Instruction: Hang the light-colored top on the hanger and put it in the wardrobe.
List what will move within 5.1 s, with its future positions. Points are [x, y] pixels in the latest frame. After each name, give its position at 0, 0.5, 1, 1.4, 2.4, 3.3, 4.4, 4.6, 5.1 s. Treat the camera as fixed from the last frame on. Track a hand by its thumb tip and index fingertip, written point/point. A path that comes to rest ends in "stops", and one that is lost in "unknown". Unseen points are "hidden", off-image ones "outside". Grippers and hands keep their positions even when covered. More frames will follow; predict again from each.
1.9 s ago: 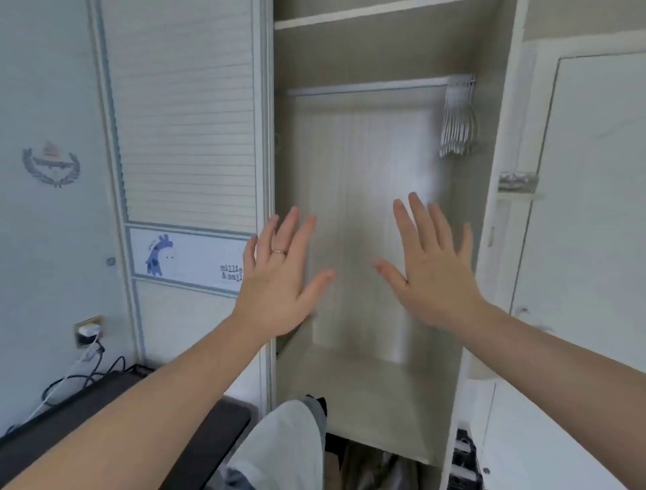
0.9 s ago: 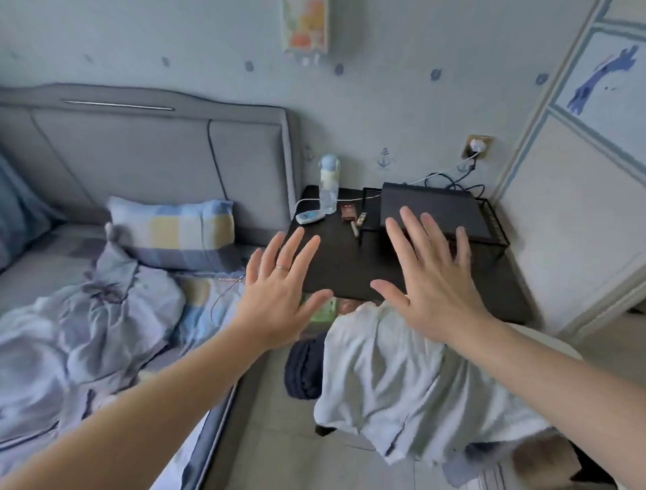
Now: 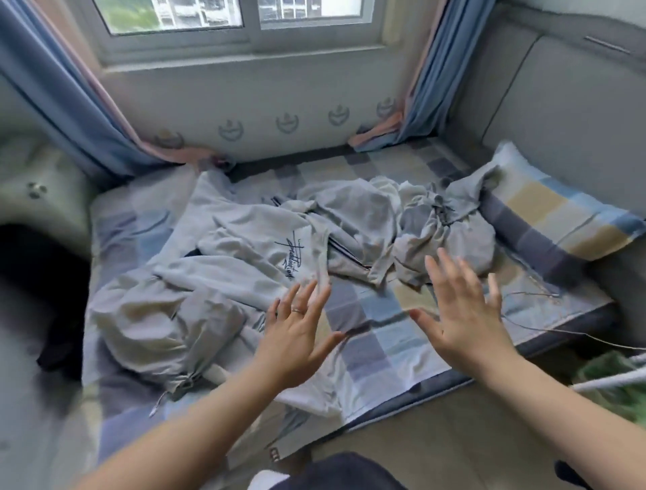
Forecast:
light beige zip-up top: [177, 333] [177, 333] [177, 333] [187, 338] [226, 319] [312, 258] [315, 237] [313, 254] [420, 297]
left hand: [340, 330]/[326, 284] [236, 362]/[216, 352] [209, 372]/[180, 351] [193, 360]/[197, 355] [245, 331]/[241, 320] [320, 198]/[323, 204] [310, 177]/[325, 167] [334, 184]/[340, 187] [392, 320]/[394, 304]
right hand: [413, 307]/[428, 260] [284, 328]/[296, 299] [225, 356]/[226, 319] [215, 333]/[206, 306] [266, 290]/[259, 297] [313, 263]/[318, 248] [333, 220]/[359, 161] [342, 209]/[337, 182] [514, 254]/[504, 247]

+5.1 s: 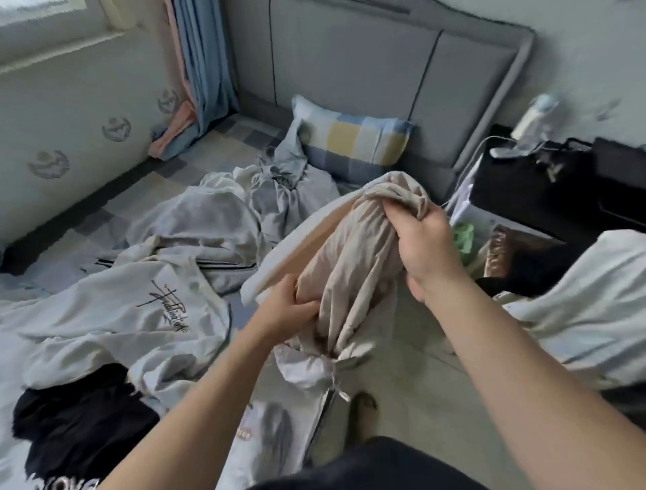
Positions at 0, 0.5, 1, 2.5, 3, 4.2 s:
light beige zip-up top: [338, 273] [544, 356] outside outside hidden hidden
left hand: [322, 303]/[313, 289] [514, 270]/[535, 278] outside outside unknown
right hand: [384, 196]/[375, 196] outside outside unknown

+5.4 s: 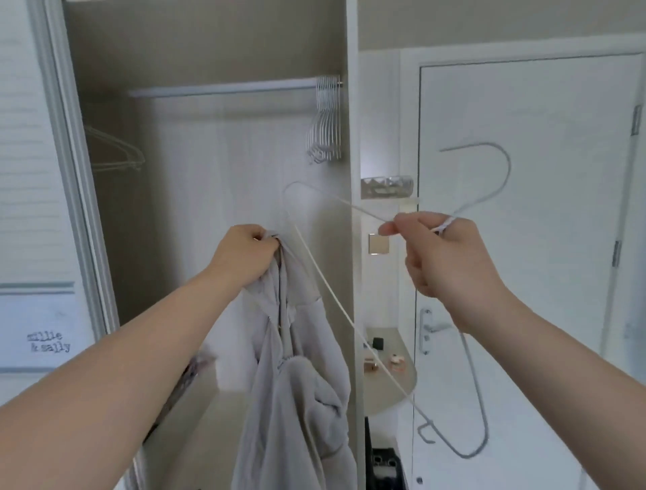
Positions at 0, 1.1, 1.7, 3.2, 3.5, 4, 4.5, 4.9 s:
light beige zip-up top: [296, 379] outside outside outside outside outside outside outside
white wire hanger: [414, 298] outside outside outside outside outside outside outside
left hand: [272, 238]/[268, 254] [321, 465]/[324, 475] outside outside outside outside outside outside
right hand: [401, 217]/[382, 233] outside outside outside outside outside outside outside

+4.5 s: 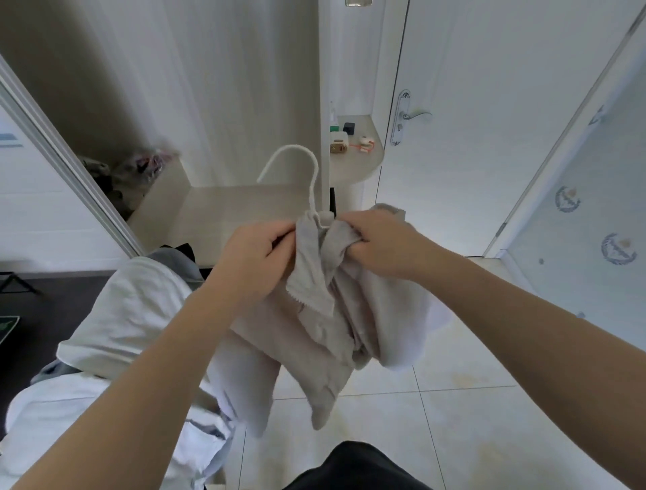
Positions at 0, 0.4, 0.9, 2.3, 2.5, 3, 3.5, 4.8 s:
light beige zip-up top: [323, 308] [334, 311] [334, 338] [305, 303] [305, 304] [319, 263] [278, 114] outside
white wire hanger: [321, 237] [350, 235] [349, 254] [293, 197] [272, 188] [272, 107] outside outside
left hand: [299, 229]/[309, 252] [252, 218]/[265, 224] [274, 215]/[277, 233] [243, 194]/[254, 198] [225, 189]/[233, 190] [235, 103]/[245, 109] outside outside
right hand: [344, 241]/[336, 244] [391, 244]/[360, 233] [338, 235]/[359, 257] [365, 181]/[367, 183] [383, 215]/[409, 236] [380, 161]/[365, 169] outside outside

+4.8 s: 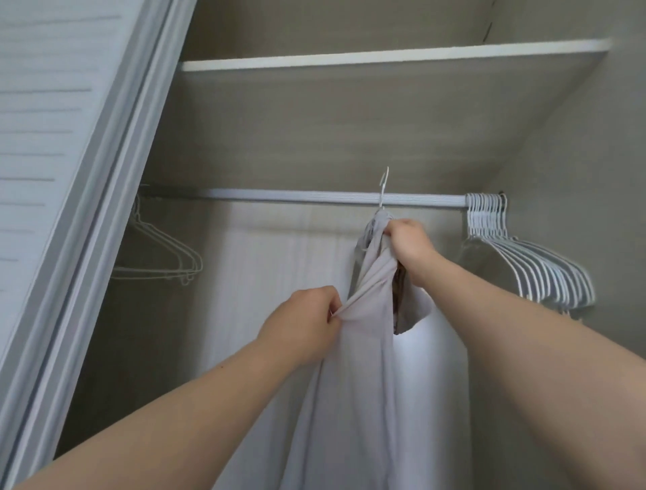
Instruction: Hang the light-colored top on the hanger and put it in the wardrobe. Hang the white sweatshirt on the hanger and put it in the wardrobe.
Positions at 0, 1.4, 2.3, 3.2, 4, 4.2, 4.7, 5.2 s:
light beige zip-up top: [353, 369] [281, 417] [130, 408] [141, 478] hidden hidden hidden hidden
white wire hanger: [382, 224] [290, 249] [170, 243] [181, 264] hidden hidden hidden hidden
left hand: [336, 316]/[334, 321] [232, 398]/[228, 402] [128, 357]/[130, 345] outside unknown
right hand: [386, 228]/[379, 239] [291, 270]/[294, 260] [163, 261]/[166, 262] [146, 321]/[151, 280] unknown

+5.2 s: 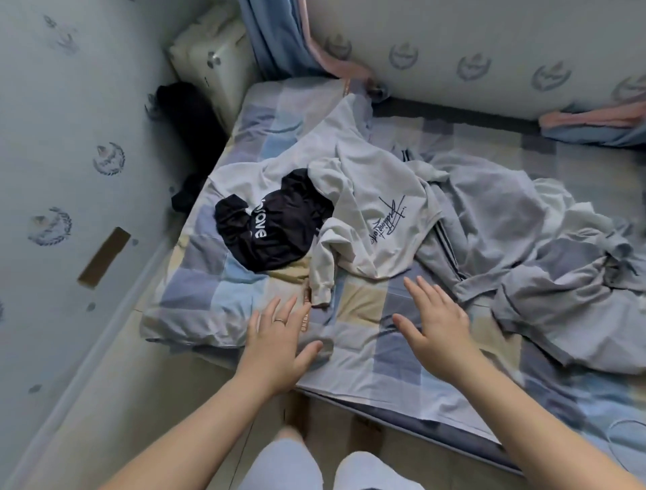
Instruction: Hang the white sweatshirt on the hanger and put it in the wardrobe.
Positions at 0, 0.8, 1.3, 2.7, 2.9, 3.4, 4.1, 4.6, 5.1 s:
white sweatshirt with black script: [368, 207] [372, 210] [364, 233] [396, 309] [383, 295] [438, 368] outside hidden hidden
left hand: [318, 340]/[307, 300] [338, 237]/[323, 225] [314, 303]/[329, 309] [419, 273]/[439, 283] [410, 243]/[430, 262] [507, 279]/[521, 253] unknown
right hand: [398, 312]/[405, 276] [348, 245]/[359, 232] [331, 254]/[357, 248] [454, 329]/[515, 262] [405, 303]/[430, 267] [515, 435]/[516, 436] unknown

